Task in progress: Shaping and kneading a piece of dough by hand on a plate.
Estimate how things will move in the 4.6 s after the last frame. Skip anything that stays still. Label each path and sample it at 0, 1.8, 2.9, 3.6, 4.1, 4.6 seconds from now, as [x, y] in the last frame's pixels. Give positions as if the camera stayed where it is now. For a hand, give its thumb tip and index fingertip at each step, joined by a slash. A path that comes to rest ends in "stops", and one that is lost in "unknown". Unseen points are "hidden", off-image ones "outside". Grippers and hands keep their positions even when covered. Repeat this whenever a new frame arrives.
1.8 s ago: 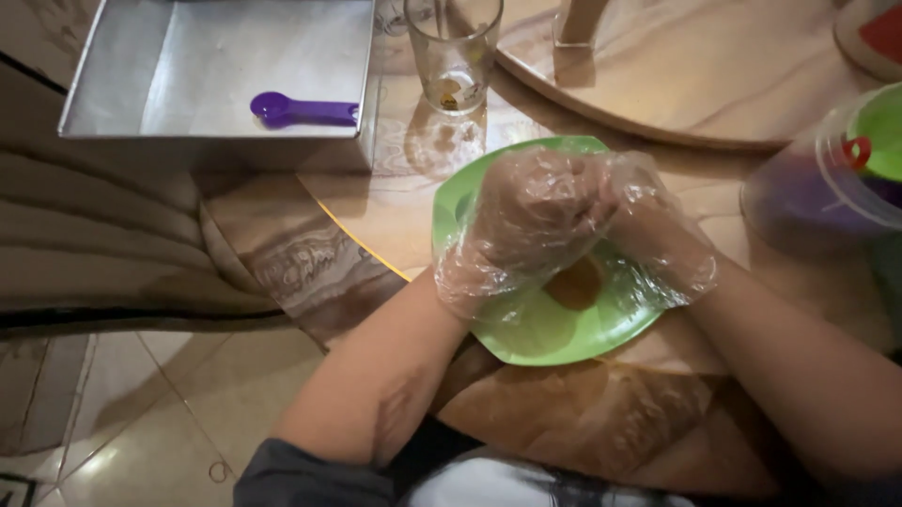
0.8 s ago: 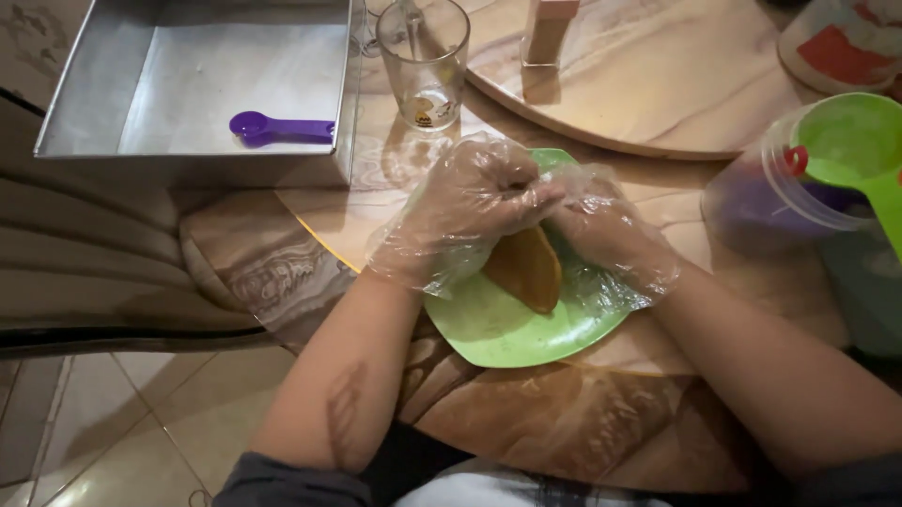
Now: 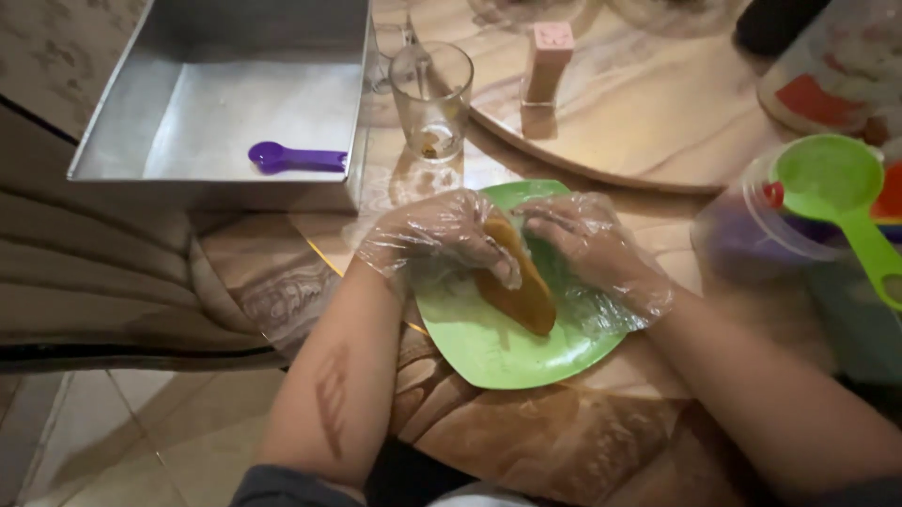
brown dough lump: [517, 279] [537, 193] [521, 204] [484, 294] [473, 288] [472, 292]
left hand: [509, 278]/[518, 258] [526, 201]/[524, 180] [514, 189]/[511, 168] [413, 116]/[492, 147] [480, 172]/[472, 190] [484, 198]/[486, 182]
right hand: [526, 218]/[515, 211] [554, 191]/[548, 206] [515, 205]/[519, 209] [549, 197]/[556, 229] [475, 295]/[466, 275] [457, 268]/[464, 289]

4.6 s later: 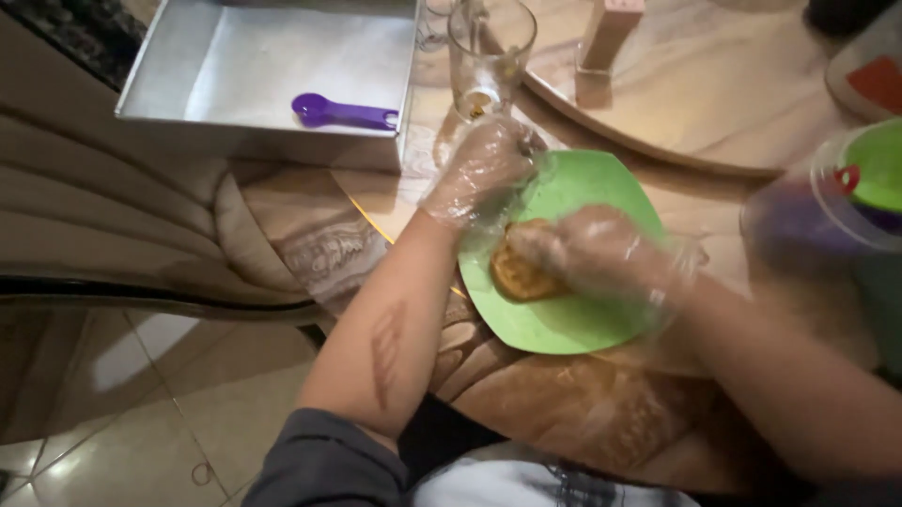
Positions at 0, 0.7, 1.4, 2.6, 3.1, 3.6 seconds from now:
left hand: [542, 170]/[543, 153] [553, 169]/[554, 151] [572, 162]/[567, 151] [567, 163]/[561, 153] stops
right hand: [520, 234]/[522, 257] [528, 247]/[549, 259] [536, 245]/[539, 251] stops

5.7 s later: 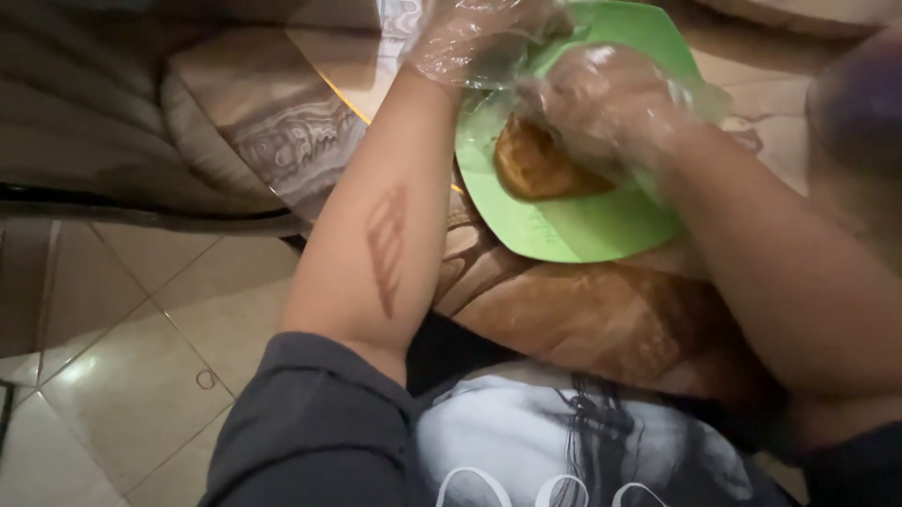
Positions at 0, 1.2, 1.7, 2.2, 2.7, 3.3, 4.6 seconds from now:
brown dough lump: [547, 158] [554, 133] [550, 133] [539, 151] [544, 145] [538, 150] [540, 154]
right hand: [536, 91]/[570, 116] [525, 164]/[552, 177] [579, 144]/[579, 71] [551, 166]/[548, 125] [531, 133]/[544, 113] [524, 111]/[538, 111] [526, 131]/[524, 113]

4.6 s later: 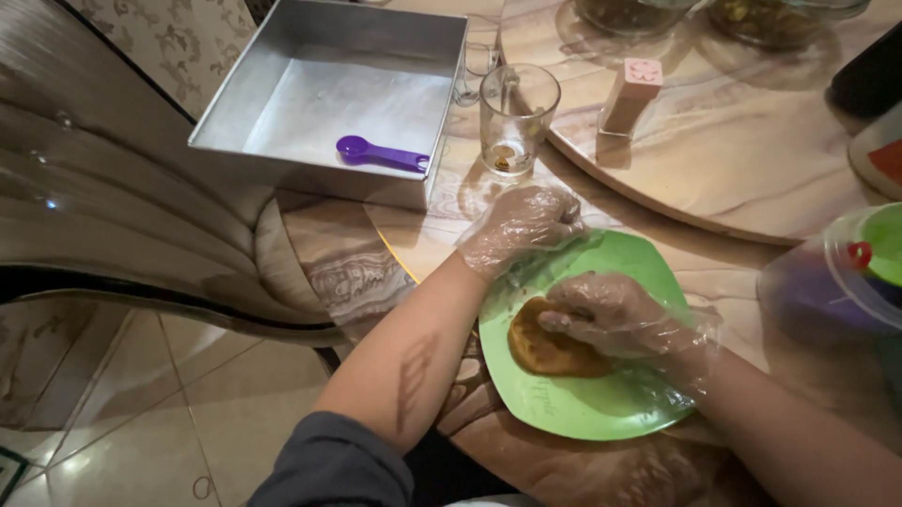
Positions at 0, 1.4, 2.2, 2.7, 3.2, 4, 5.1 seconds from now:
brown dough lump: [557, 339] [612, 263] [607, 260] [608, 266] [610, 265] [607, 265] [618, 250]
left hand: [581, 229]/[565, 229] [584, 222]/[556, 239] [571, 229]/[555, 241] [572, 229]/[557, 241] [574, 234]/[558, 246] [576, 228]/[561, 238] [577, 222]/[550, 239]
right hand: [547, 321]/[547, 307] [629, 220]/[641, 222] [623, 219]/[635, 226] [620, 226]/[630, 231] [618, 224]/[629, 230] [615, 222]/[622, 229] [604, 239]/[607, 202]

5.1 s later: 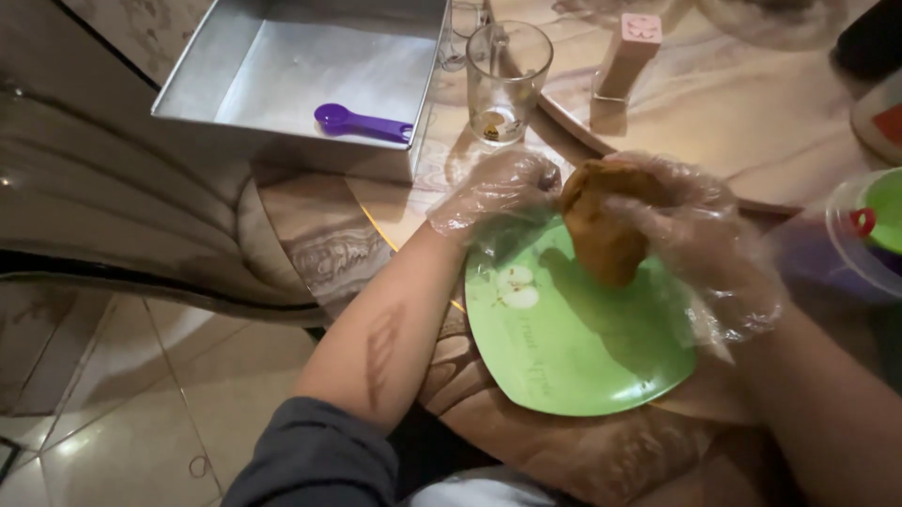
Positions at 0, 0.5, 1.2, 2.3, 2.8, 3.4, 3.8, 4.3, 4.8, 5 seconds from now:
brown dough lump: [610, 220] [583, 276] [565, 272] stops
left hand: [570, 192]/[541, 211] [555, 205]/[541, 210] [566, 199]/[549, 195] [553, 198]/[543, 201] [566, 191]/[545, 193] [567, 197]/[546, 199] [554, 198]/[544, 201] stops
right hand: [597, 209]/[600, 169] [653, 227]/[639, 235] [541, 273]/[548, 279] [556, 270]/[578, 301] [553, 270]/[577, 297] [557, 274]/[564, 286] [556, 275]/[552, 279] [551, 275]/[575, 302] stops

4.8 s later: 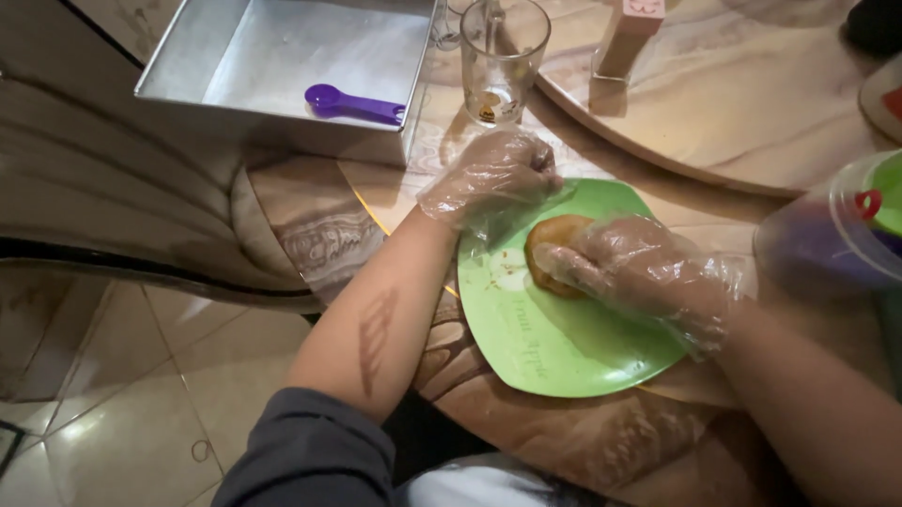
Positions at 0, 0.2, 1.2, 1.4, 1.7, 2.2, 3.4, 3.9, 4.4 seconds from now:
right hand: [547, 260]/[570, 286] [549, 264]/[573, 285] [550, 262]/[551, 270] [551, 260]/[549, 267] [553, 263]/[561, 278] [551, 263]/[562, 275] [546, 261]/[565, 276] [553, 259]/[571, 278] [551, 263]/[571, 281]

